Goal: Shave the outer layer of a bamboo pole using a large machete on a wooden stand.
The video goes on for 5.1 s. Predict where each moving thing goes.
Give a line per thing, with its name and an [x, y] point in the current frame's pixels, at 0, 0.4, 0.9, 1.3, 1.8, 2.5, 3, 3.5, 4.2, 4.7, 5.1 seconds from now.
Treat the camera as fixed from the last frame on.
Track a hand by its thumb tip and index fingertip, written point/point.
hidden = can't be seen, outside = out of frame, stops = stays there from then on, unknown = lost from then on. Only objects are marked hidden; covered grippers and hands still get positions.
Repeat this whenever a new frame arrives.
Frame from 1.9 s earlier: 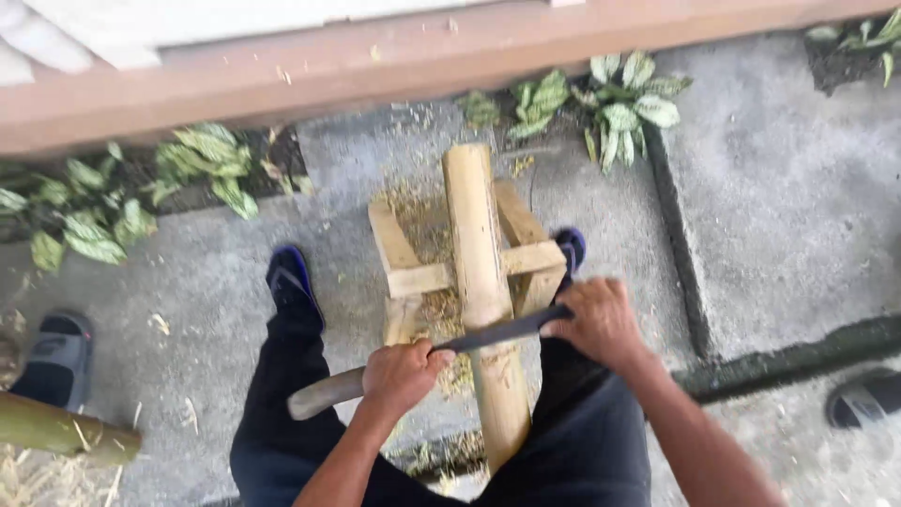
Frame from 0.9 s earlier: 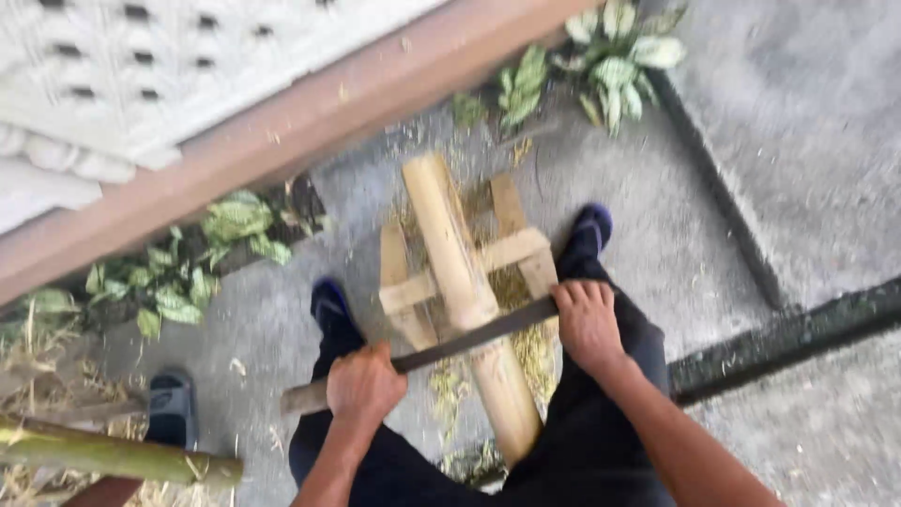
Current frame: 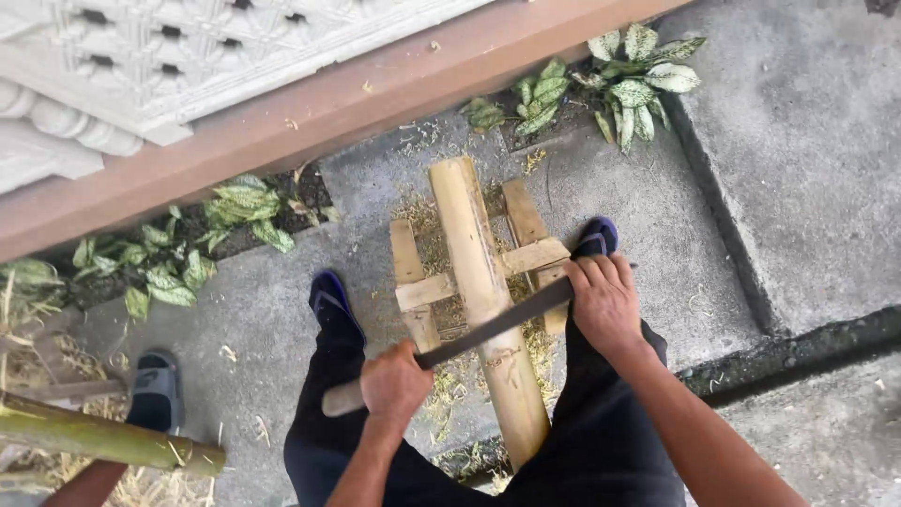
large machete with wooden handle: [472, 339] [409, 279] [362, 277] [395, 282] [430, 276] [412, 217] [415, 191] [438, 314] [429, 279] [424, 281] [420, 300]
left hand: [423, 360]/[412, 359] [402, 340]/[391, 339] [386, 369]/[388, 362] [384, 337]/[395, 354] [410, 300]/[402, 311] [391, 233]/[376, 247] [392, 200]/[376, 213] [413, 334]/[392, 351] [405, 303]/[390, 311] [401, 305]/[388, 316] [380, 333]/[366, 312]
right hand: [577, 292]/[567, 261] [510, 290]/[526, 242] [451, 386]/[440, 377] [492, 333]/[503, 293] [476, 271]/[479, 233] [491, 182]/[502, 163] [493, 163]/[502, 136] [511, 281]/[520, 250] [498, 244]/[509, 216] [493, 239]/[503, 214] [513, 271]/[520, 232]

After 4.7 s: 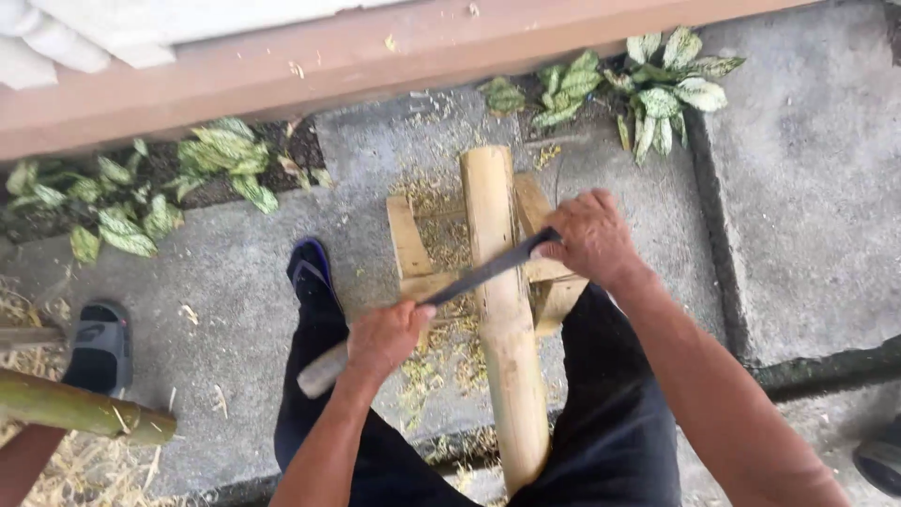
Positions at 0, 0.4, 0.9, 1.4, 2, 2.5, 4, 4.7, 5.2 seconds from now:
large machete with wooden handle: [458, 289] [455, 311] [468, 260] [466, 171] [455, 182] [461, 186] [460, 168] [443, 190] [449, 201]
left hand: [431, 311]/[414, 319] [411, 342]/[396, 317] [431, 266]/[401, 262] [408, 203]/[399, 198] [418, 187]/[401, 186] [419, 208]/[396, 209] [400, 204]/[391, 202] [391, 191]/[380, 194] [396, 198]/[387, 193]
right hand: [536, 254]/[550, 228] [555, 290]/[567, 249] [565, 250]/[580, 215] [563, 177]/[576, 151] [554, 164]/[567, 135] [552, 171]/[567, 147] [540, 159]/[563, 128] [545, 169]/[557, 141] [546, 168]/[560, 139]

